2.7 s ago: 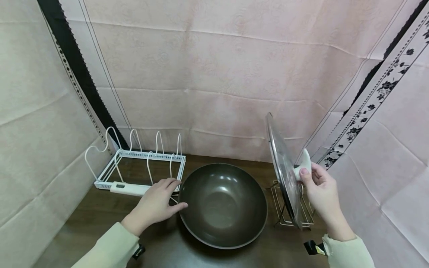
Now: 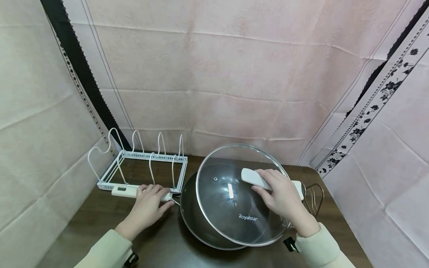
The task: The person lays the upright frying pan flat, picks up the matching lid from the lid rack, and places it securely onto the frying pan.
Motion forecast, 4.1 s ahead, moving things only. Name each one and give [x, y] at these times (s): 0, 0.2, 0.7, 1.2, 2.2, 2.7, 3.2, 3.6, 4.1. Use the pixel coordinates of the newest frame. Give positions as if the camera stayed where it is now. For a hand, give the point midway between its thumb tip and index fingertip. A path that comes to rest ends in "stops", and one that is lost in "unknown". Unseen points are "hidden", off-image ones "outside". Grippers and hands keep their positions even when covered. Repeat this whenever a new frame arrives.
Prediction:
glass pan lid with white handle: [244, 195] [241, 198] [232, 206] [231, 210] [224, 204] stops
right hand: [253, 180] [248, 183] [238, 189] [236, 192] [229, 188] stops

